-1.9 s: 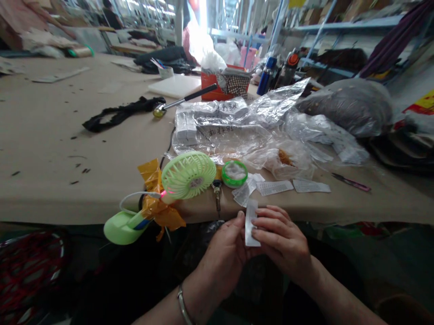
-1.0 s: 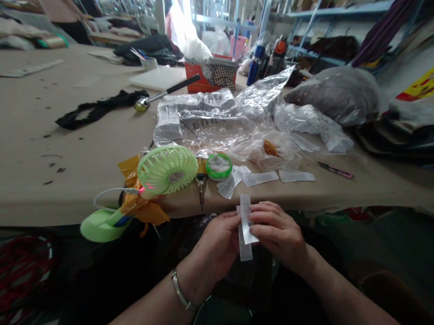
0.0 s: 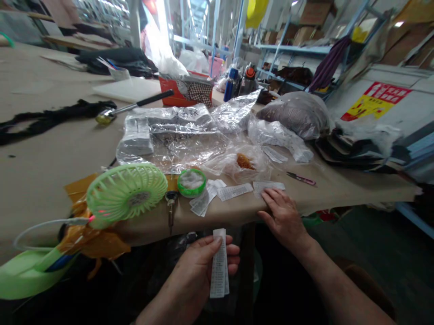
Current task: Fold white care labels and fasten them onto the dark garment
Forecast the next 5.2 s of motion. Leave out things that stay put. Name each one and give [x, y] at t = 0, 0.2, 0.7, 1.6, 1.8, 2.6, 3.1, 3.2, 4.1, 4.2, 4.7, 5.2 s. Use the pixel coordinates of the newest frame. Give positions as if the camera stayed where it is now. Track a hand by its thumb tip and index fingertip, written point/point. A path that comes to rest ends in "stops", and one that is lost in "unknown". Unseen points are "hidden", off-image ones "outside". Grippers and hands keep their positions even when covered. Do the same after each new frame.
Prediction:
white care label: [219, 264] [218, 264] [207, 269] [208, 286] [208, 288] [207, 307] [198, 286] [197, 288] [173, 256] [171, 270] [170, 258] [171, 252]
white care label: [267, 189] [270, 198] [206, 269] hidden hidden hidden hidden hidden hidden hidden hidden hidden
left hand: [227, 237]/[230, 239] [227, 237]/[230, 240] [220, 245]/[222, 244] [220, 255]/[228, 265] [221, 262]/[226, 271] [223, 279]/[229, 289] [213, 260]/[218, 267] [212, 261]/[218, 266] [180, 258]/[189, 258] [176, 255]/[184, 252] [168, 246]/[176, 248] [168, 242]/[175, 247]
right hand: [260, 211]/[262, 193] [271, 210]/[265, 204] [214, 280]/[206, 289] [215, 250]/[219, 252] [213, 253]/[218, 256] [221, 285]/[208, 274] [210, 267]/[202, 245] [209, 268]/[201, 249] [178, 250]/[180, 254] [178, 246]/[177, 250] [177, 240]/[175, 244] [177, 237]/[175, 242]

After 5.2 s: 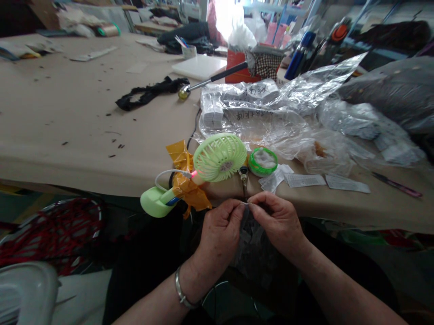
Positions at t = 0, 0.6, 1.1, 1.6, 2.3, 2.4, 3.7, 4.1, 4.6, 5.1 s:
white care label: [245, 217] [242, 228] hidden hidden hidden hidden hidden hidden hidden hidden
white care label: hidden hidden hidden [277, 188] [280, 225] [279, 227] [289, 233] [289, 235] [290, 244] [285, 235]
white care label: hidden [305, 179] [305, 179] [305, 179] [301, 178] [299, 181] [286, 233] [286, 235] hidden hidden
white care label: hidden [347, 183] [347, 183] [347, 183] [347, 183] [347, 183] [346, 183] [351, 195] [292, 230] [285, 233]
left hand: [242, 208]/[248, 214] [241, 220]/[247, 223] [240, 229]/[245, 226] [263, 230]/[267, 234] [289, 212]/[291, 214] [287, 214]/[290, 216] [299, 216]/[299, 222] [299, 218]/[298, 224] [308, 222]/[309, 225] [299, 218]/[297, 224]
right hand: [251, 206]/[248, 210] [270, 204]/[267, 206] [283, 179]/[280, 176] [281, 201]/[275, 198] [296, 203]/[300, 183] [301, 200]/[298, 187] [333, 204]/[339, 185] [355, 208]/[348, 201] [299, 243]/[291, 243] [290, 246]/[282, 244]

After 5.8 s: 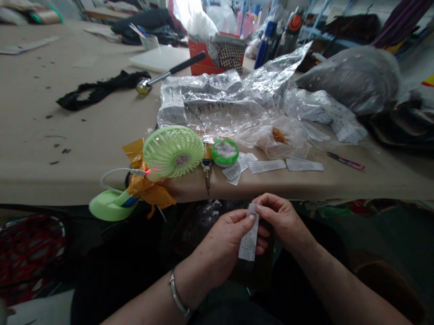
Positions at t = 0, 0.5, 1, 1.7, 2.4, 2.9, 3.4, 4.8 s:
white care label: [249, 234] [243, 239] [240, 238] [226, 238] [208, 218] [209, 211] [208, 208] hidden
left hand: [259, 215]/[265, 224] [254, 221]/[259, 234] [251, 219]/[256, 231] [239, 218]/[242, 227] [212, 212]/[219, 213] [205, 203]/[213, 206] [204, 200]/[211, 204] [247, 192]/[251, 195]
right hand: [255, 207]/[256, 212] [250, 217]/[246, 210] [251, 220]/[244, 204] [235, 212]/[233, 210] [215, 205]/[214, 210] [214, 199]/[213, 203] [214, 196]/[213, 200] [254, 220]/[245, 216]

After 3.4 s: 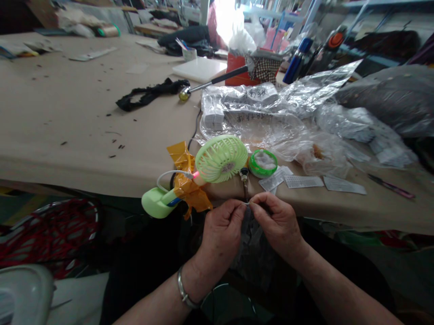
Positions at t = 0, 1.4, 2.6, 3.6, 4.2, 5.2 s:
white care label: hidden [285, 222] [299, 234] [294, 235] [289, 239] [287, 238]
white care label: [304, 181] [304, 181] [299, 232] [294, 235] [289, 239] hidden
white care label: [344, 185] [344, 185] [344, 185] [342, 195] [339, 195] [288, 235]
left hand: [243, 208]/[249, 213] [289, 206]/[293, 210] [309, 217]/[311, 220] [299, 220]/[301, 224] [295, 222]/[297, 226] [299, 220]/[297, 224]
right hand: [254, 206]/[252, 209] [298, 238]/[289, 232] [306, 245]/[299, 247] [345, 207]/[337, 198] [338, 210]/[335, 195] [292, 249]/[281, 250]

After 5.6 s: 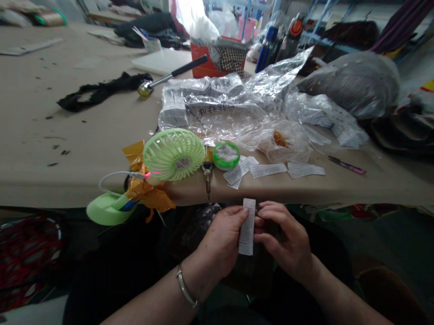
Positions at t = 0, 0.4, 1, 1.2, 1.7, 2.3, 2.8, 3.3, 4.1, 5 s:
white care label: [247, 227] [250, 238] [248, 246] [244, 242] [236, 240] [214, 218] [210, 216] [208, 215] hidden hidden
left hand: [255, 209]/[259, 214] [261, 219]/[267, 228] [264, 233]/[265, 246] [258, 226]/[260, 241] [249, 225]/[252, 233] [223, 221]/[228, 227] [206, 208]/[212, 209] [204, 205]/[210, 208] [207, 218]/[213, 213] [220, 226]/[226, 230]
right hand: [258, 233]/[257, 218] [253, 211]/[254, 214] [259, 234]/[246, 227] [251, 227]/[241, 214] [247, 222]/[242, 207] [220, 213]/[222, 219] [214, 206]/[215, 211] [214, 202]/[212, 207] [229, 193]/[223, 193] [242, 193]/[234, 190]

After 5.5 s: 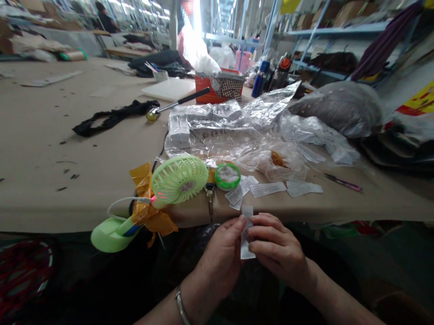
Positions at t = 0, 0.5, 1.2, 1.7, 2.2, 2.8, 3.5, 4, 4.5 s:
white care label: [247, 233] [249, 243] [257, 247] [254, 246] [257, 250] [250, 250] [256, 260] [254, 271] [254, 276]
white care label: [268, 189] [266, 195] [258, 243] [255, 246] [257, 250] hidden hidden hidden hidden
white care label: [303, 189] [303, 189] [303, 189] [303, 189] [305, 197] [252, 247] hidden hidden hidden
left hand: [248, 218]/[256, 220] [253, 226]/[258, 228] [263, 227]/[266, 227] [262, 227]/[265, 229] [263, 230]/[265, 234] [262, 231]/[261, 234] [264, 238]/[270, 244] [266, 249]/[273, 263] [268, 253]/[273, 275]
right hand: [257, 249]/[249, 251] [265, 211]/[262, 199] [264, 257]/[259, 259] [283, 231]/[283, 211] [308, 212]/[302, 206] [260, 262]/[251, 263] [269, 236]/[268, 232] [265, 256]/[253, 233] [259, 259]/[252, 251]

